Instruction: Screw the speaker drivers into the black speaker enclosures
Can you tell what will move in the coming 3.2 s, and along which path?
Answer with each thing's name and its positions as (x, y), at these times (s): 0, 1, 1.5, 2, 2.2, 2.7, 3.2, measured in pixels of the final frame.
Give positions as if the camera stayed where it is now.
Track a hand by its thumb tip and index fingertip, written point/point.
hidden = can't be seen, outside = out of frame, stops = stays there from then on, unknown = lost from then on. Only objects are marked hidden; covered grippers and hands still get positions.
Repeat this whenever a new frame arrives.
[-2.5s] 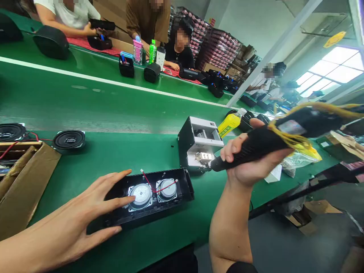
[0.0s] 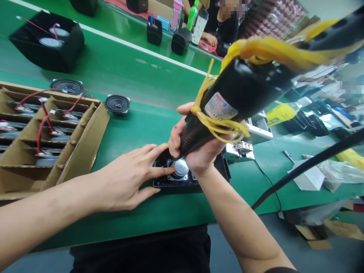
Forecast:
black electric screwdriver with yellow cord: (227, 102) outside outside outside outside outside (327, 163)
left hand: (159, 183)/(177, 171) (175, 188)/(188, 158) unknown

